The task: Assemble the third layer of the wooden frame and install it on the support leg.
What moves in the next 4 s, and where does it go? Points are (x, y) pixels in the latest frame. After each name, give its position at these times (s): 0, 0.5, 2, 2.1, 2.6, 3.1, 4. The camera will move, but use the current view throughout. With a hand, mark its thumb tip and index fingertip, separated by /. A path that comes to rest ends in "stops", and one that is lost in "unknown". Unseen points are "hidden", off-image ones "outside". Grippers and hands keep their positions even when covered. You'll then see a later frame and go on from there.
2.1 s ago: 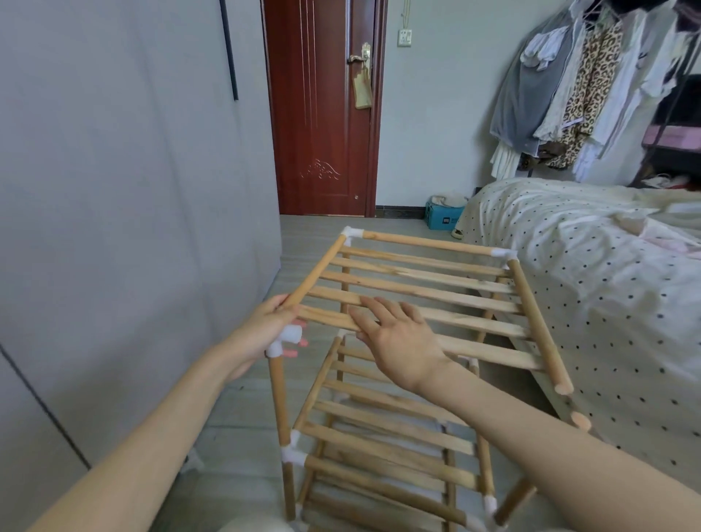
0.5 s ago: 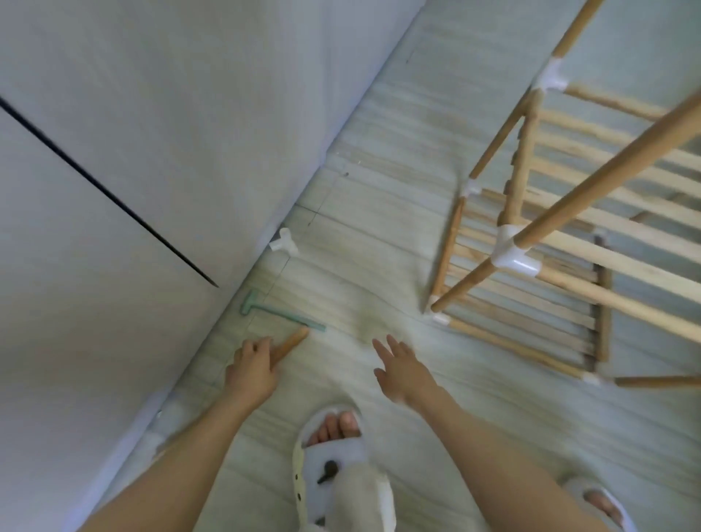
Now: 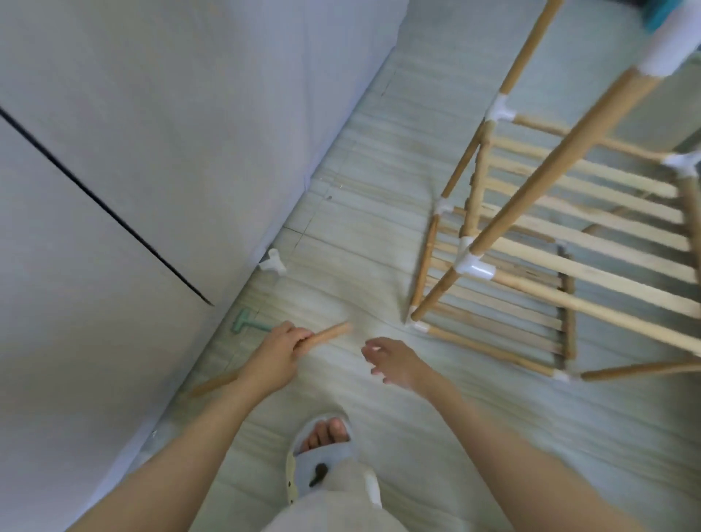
wooden slatted rack: (559, 219) (559, 219) (605, 196) (606, 195) (610, 199) (616, 191) (569, 213)
wooden rod: (272, 359) (651, 280) outside outside outside outside hidden
left hand: (298, 348)/(311, 336) (511, 297)/(530, 242) outside outside outside (688, 48)/(700, 35) (286, 304)/(282, 276)
right hand: (362, 346)/(364, 343) outside outside outside outside outside (363, 332)/(354, 306)

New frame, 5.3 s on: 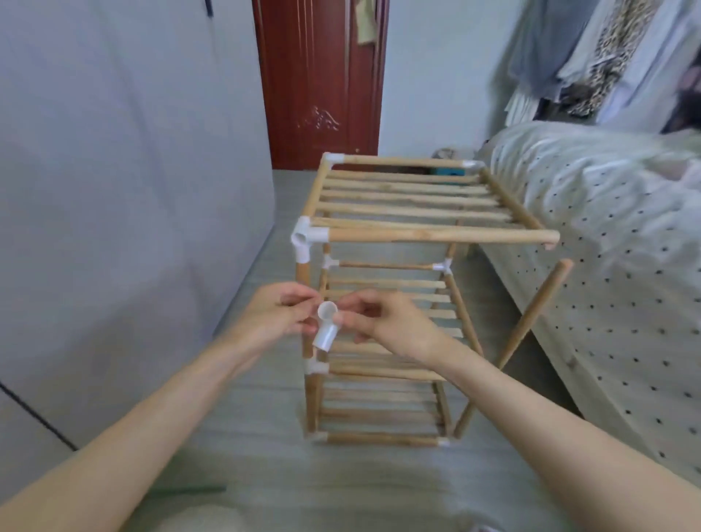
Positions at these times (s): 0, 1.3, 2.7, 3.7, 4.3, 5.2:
wooden slatted rack: (400, 291) (399, 303) (391, 305) (385, 300) (395, 304) (395, 296)
wooden rod: (438, 235) (421, 235) (413, 233) (329, 227) (300, 227) (299, 233)
white plastic corner connector: (326, 324) (598, 242) (549, 249) (384, 270) (333, 278) (338, 290)
left hand: (317, 304)/(323, 300) (469, 242)/(489, 221) (468, 239)/(485, 233) (371, 234)/(383, 263) (324, 243)/(324, 268) (323, 260)/(339, 276)
right hand: (329, 318)/(329, 314) (589, 253)/(594, 225) (582, 246)/(581, 222) (370, 316)/(362, 329) (318, 318)/(321, 333) (344, 314)/(333, 319)

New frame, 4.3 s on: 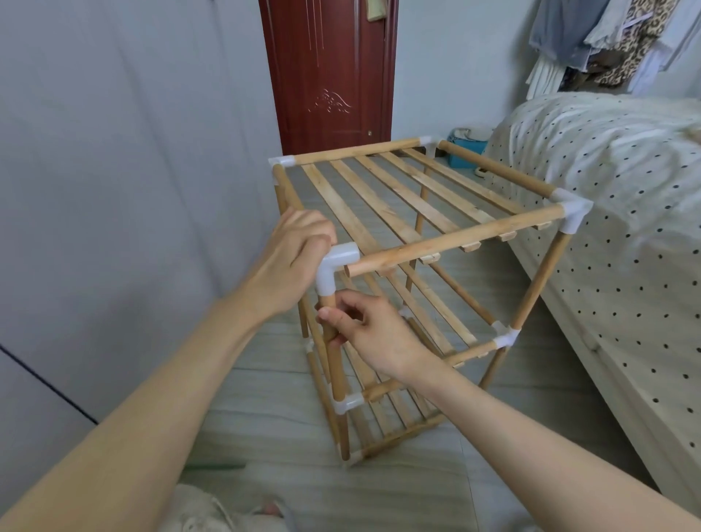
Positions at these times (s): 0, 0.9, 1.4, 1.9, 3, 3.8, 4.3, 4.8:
wooden slatted rack: (405, 291) (411, 286) (414, 284) (419, 288) (416, 289) (430, 279) (424, 282) (423, 287)
wooden rod: (299, 214) (299, 220) (302, 213) (305, 216) (373, 225) (382, 227) (394, 232) (379, 257)
white plastic corner connector: (334, 265) (340, 278) (338, 276) (351, 274) (469, 281) (496, 269) (523, 276) (548, 290)
left hand: (322, 230)/(325, 256) (323, 248)/(340, 263) (349, 245)/(334, 275) (340, 239)/(335, 272) (465, 224)/(470, 223) (486, 217)/(485, 227) (511, 213)/(497, 235) (531, 232)/(518, 244)
right hand: (319, 306)/(322, 322) (345, 302)/(334, 307) (395, 243)/(368, 265) (403, 233)/(391, 256) (520, 229)/(503, 255) (542, 258)/(497, 255) (556, 260)/(524, 236) (563, 266)/(523, 243)

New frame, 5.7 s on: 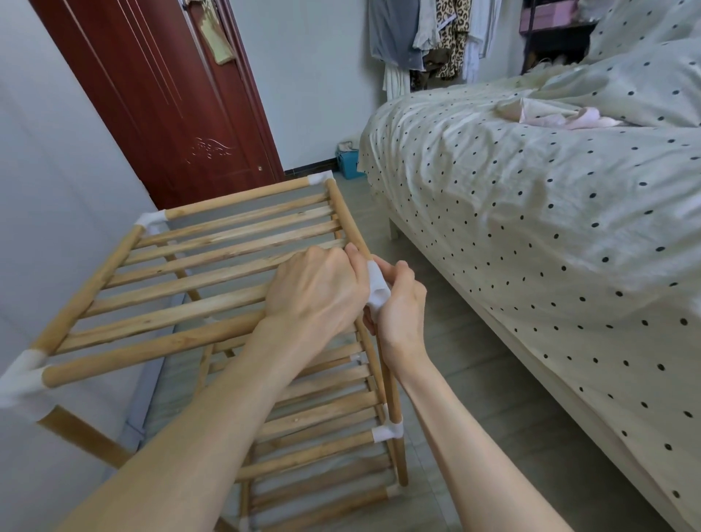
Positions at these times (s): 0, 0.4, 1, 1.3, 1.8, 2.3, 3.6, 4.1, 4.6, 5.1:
wooden slatted rack: (263, 351) (275, 355) (279, 348) (277, 348) (279, 347) (293, 346) (291, 342) (287, 333) (288, 323) (288, 323)
wooden rod: (208, 332) (203, 328) (218, 320) (219, 320) (224, 318) (263, 303) (268, 302) (257, 289) (265, 265) (265, 265)
white plastic corner connector: (376, 287) (346, 236) stops
left hand: (344, 238)/(341, 269) (304, 231)/(313, 262) (251, 272)/(252, 291) (249, 270)/(247, 296) (244, 268)/(239, 297) (151, 288)/(167, 325) (131, 285)/(156, 297) (182, 353)/(151, 296) (176, 385)/(160, 312) outside
right hand: (395, 264)/(353, 261) (393, 217)/(366, 226) (257, 264)/(316, 279) (259, 263)/(321, 286) (270, 255)/(324, 283) (285, 251)/(317, 272) (321, 220)/(330, 231) (328, 252)/(339, 248) (271, 346)/(251, 286) outside

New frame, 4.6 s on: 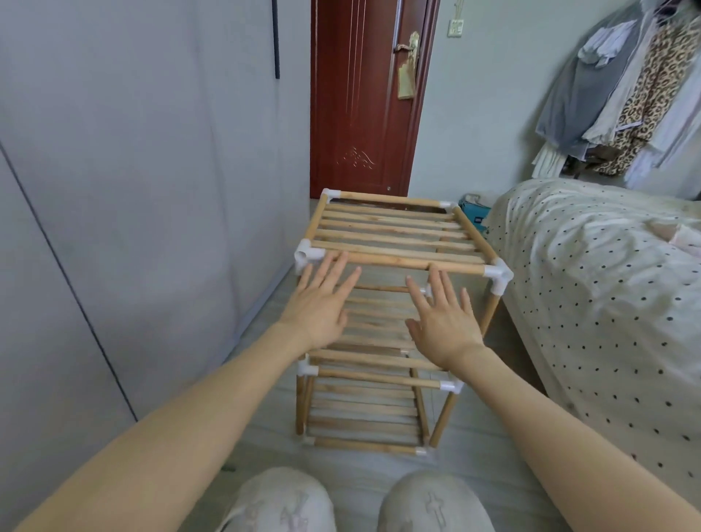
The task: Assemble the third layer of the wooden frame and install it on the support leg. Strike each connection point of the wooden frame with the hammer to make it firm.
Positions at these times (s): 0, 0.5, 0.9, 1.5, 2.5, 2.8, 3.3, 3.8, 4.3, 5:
small teal hammer: (198, 475) (198, 475) (198, 475) (244, 405) (448, 256) (378, 229) (385, 197) (338, 282) (350, 260) (378, 203)
left hand: (343, 305)/(357, 259) (210, 466)/(223, 431) (199, 479)/(222, 455) (225, 398)/(228, 396) (325, 247)/(308, 238) (320, 273)/(320, 272) (320, 309)/(324, 313) stops
right hand: (406, 312)/(410, 269) (258, 435)/(259, 416) (273, 498)/(266, 474) (266, 414)/(261, 432) (458, 276)/(446, 279) (391, 253)/(382, 264) (394, 220)/(386, 238) (353, 276)/(359, 297) (361, 268)/(367, 277) (388, 230)/(386, 248)

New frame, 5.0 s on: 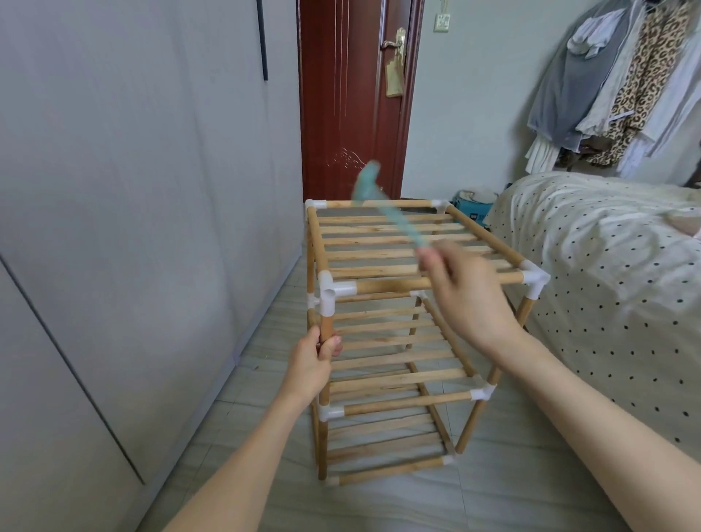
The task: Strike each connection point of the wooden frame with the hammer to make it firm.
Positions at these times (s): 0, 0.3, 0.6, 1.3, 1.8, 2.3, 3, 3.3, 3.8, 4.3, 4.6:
wooden slatted rack: (400, 329) (399, 330) (397, 330) (391, 331) (391, 335) (388, 335) (389, 336) (387, 337) (392, 339) (391, 351) (388, 351)
wooden rod: (427, 283) (427, 283) (427, 283) (418, 280) (418, 283) (416, 285) (415, 287) (413, 288) (370, 280) (311, 245) (311, 245)
small teal hammer: (392, 211) (421, 182) (400, 242) (695, 189) (606, 254) (573, 287) (678, 236) (570, 304) (518, 233) (458, 223) (561, 254)
left hand: (335, 335)/(341, 338) (334, 336)/(340, 339) (328, 334)/(334, 337) (418, 323)/(443, 267) (417, 327)/(440, 271) (422, 327)/(441, 271) (423, 327)/(441, 272) (423, 327)/(440, 273) (375, 278)/(383, 292) (390, 288)/(388, 282) (390, 305)/(383, 281)
right hand: (419, 246)/(417, 268) (438, 227)/(430, 260) (421, 273)/(426, 310) (687, 243)/(669, 284) (637, 275)/(643, 316) (620, 292)/(633, 333) (648, 282)/(638, 310) (613, 308)/(620, 347) (532, 265)/(503, 280) (470, 252)/(451, 281) (591, 263)/(590, 304)

